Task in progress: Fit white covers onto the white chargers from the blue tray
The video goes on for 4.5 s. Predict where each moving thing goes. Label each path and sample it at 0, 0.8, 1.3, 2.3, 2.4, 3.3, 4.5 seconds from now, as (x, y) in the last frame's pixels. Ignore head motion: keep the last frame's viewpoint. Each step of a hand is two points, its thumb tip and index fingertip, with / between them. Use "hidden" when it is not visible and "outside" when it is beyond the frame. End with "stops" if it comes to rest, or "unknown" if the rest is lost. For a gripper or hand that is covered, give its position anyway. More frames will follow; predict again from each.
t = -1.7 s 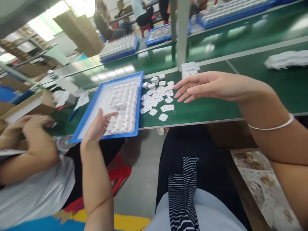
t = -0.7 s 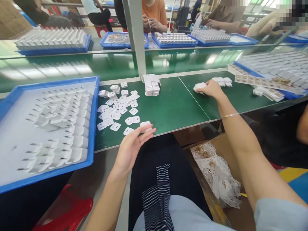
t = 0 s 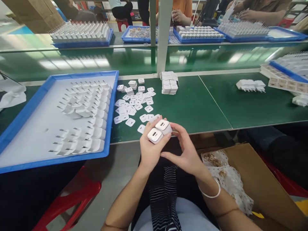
pair of white chargers: (159, 131) (161, 141) (163, 141) (167, 145) (167, 145) (169, 147) (165, 146)
small stack of white covers: (155, 119) (165, 127) (165, 127) (168, 130) (168, 130) (171, 132) (165, 129)
white square cover: hidden (169, 125) (179, 133) (174, 142) (174, 141) (176, 143) (171, 142)
left hand: (171, 134)/(163, 118) (170, 151)/(170, 133) (172, 150)/(175, 132) (175, 154)/(179, 134) (175, 154)/(179, 134) (176, 153)/(182, 136) (175, 153)/(178, 134)
right hand: (162, 153)/(169, 125) (170, 124)/(167, 127) (179, 132)/(177, 127) (174, 143)/(172, 141) (174, 142)/(172, 139) (176, 143)/(179, 132) (175, 137)/(176, 127)

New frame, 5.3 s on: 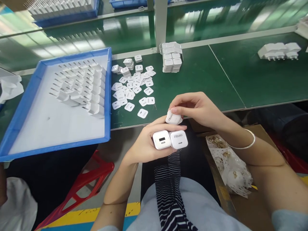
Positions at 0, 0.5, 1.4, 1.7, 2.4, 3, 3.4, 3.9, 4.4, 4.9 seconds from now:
pair of white chargers: (170, 140) (166, 130) (170, 123) (169, 121) (168, 125) stops
white square cover: (179, 139) (174, 128) (177, 120) (176, 118) hidden hidden hidden hidden hidden hidden
white square cover: (173, 116) (171, 113) (174, 108) (171, 106) (164, 125) (165, 127) (164, 126) (164, 126) (166, 124) (166, 124)
left hand: (180, 151)/(187, 129) (177, 144)/(178, 122) (177, 131)/(180, 113) (175, 128)/(179, 110) (176, 128)/(180, 117) (177, 128)/(178, 120) (176, 128)/(179, 119) (176, 129)/(179, 117) (176, 129)/(170, 127) (176, 129)/(172, 127)
right hand: (169, 113)/(172, 116) (172, 112)/(168, 114) (177, 111)/(171, 107) (178, 104)/(173, 107) (167, 124)/(161, 128) (167, 126)/(160, 127) (166, 124)/(159, 128) (163, 123)/(157, 126) (164, 122)/(164, 119) (165, 123)/(165, 117)

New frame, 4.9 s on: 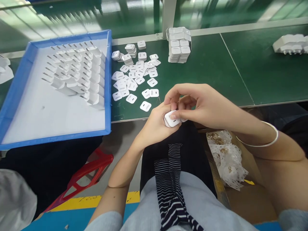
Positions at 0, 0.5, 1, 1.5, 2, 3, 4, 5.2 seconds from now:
pair of white chargers: (175, 118) (176, 120) (175, 122) (179, 121) (181, 124) (155, 135) (90, 122) hidden
pair of white chargers: (288, 44) (288, 44) (288, 44) (288, 44) (288, 44) (288, 44) hidden (290, 35)
small stack of white covers: hidden hidden hidden (184, 102) (187, 106) (154, 114) (60, 129) (127, 103)
white square cover: hidden hidden hidden (188, 117) (190, 118) (165, 129) hidden hidden
white square cover: (172, 118) (174, 120) (173, 122) (172, 124) (174, 130) (145, 140) hidden hidden
left hand: (181, 123)/(177, 121) (183, 124)/(180, 120) (185, 125)/(188, 116) (188, 123)/(203, 108) (190, 126)/(201, 111) (171, 138)/(172, 117) (23, 127)/(72, 110) unknown
right hand: (171, 116)/(171, 110) (172, 117)/(169, 112) (172, 120)/(164, 114) (186, 115)/(190, 77) (170, 123)/(173, 96) (168, 115)/(161, 104) (96, 133)/(72, 112) (268, 30)/(291, 22)

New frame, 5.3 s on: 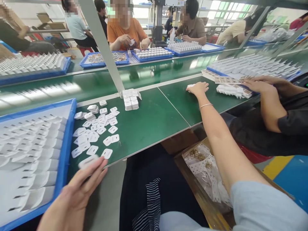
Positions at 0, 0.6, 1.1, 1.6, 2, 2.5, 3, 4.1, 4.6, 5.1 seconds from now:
pair of white chargers: (192, 87) (123, 166) (102, 187) (118, 191) (123, 193) (124, 192) (128, 190) (133, 191) (128, 185) (125, 189)
small stack of white covers: (89, 162) (133, 143) (127, 151) hidden hidden hidden hidden hidden hidden hidden
white square cover: hidden hidden hidden (143, 155) (140, 176) (140, 177) (141, 177) (148, 176) hidden hidden
white square cover: hidden hidden hidden hidden hidden hidden hidden (139, 165) (134, 181) (129, 185)
left hand: (69, 182)/(95, 168) (156, 161)/(144, 144) (138, 168)/(135, 154) (145, 183)/(141, 169) (146, 186)/(143, 171) (147, 183)/(145, 169) (149, 183)/(146, 169) (145, 180)/(150, 168) (151, 180)/(147, 165) (151, 181)/(147, 170)
right hand: (181, 89)/(189, 83) (135, 165)/(148, 144) (144, 167)/(141, 161) (143, 155)/(144, 154) (140, 176)/(137, 173) (138, 177)/(139, 171) (140, 185)/(145, 166) (142, 174)/(137, 163) (135, 184)/(133, 179) (130, 188)/(130, 184)

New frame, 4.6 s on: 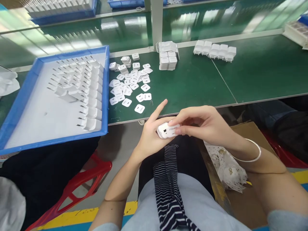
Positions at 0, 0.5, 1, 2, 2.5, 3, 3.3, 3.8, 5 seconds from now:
pair of white chargers: (168, 130) (166, 132) (167, 132) (167, 130) (170, 135) (168, 129) (166, 133) (160, 135) (79, 101)
white square cover: hidden hidden hidden hidden (178, 133) (174, 125) (173, 130) (167, 132) hidden
white square cover: (172, 130) (165, 132) (165, 132) (166, 131) (166, 136) (162, 132) (160, 135) (151, 138) hidden
left hand: (180, 136)/(179, 123) (180, 137)/(179, 127) (182, 138)/(179, 127) (179, 132)/(179, 124) (178, 135)/(183, 122) (176, 134)/(176, 122) (176, 138)/(175, 125) (173, 144)/(171, 124) (84, 108)/(79, 98)
right hand: (173, 132)/(171, 128) (167, 135)/(165, 132) (167, 131)/(163, 132) (168, 130)/(171, 119) (163, 128)/(171, 112) (160, 135)/(162, 114) (163, 142)/(158, 119) (169, 126)/(162, 122) (95, 101)/(81, 94)

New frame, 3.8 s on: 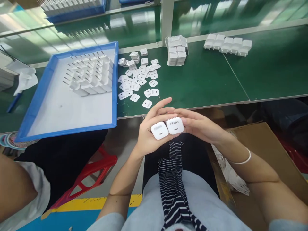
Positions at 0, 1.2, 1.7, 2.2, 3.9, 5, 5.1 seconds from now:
pair of white chargers: (167, 128) (90, 94) hidden hidden hidden hidden hidden
pair of white chargers: (214, 42) (214, 42) (214, 42) hidden (141, 136) (136, 117) (137, 114)
small bunch of white covers: hidden hidden hidden hidden (152, 71) (144, 71) (146, 69)
left hand: (181, 137)/(180, 117) (95, 101)/(91, 92) unknown
right hand: (177, 120)/(170, 116) (105, 95)/(93, 88) (161, 54)/(163, 31) unknown

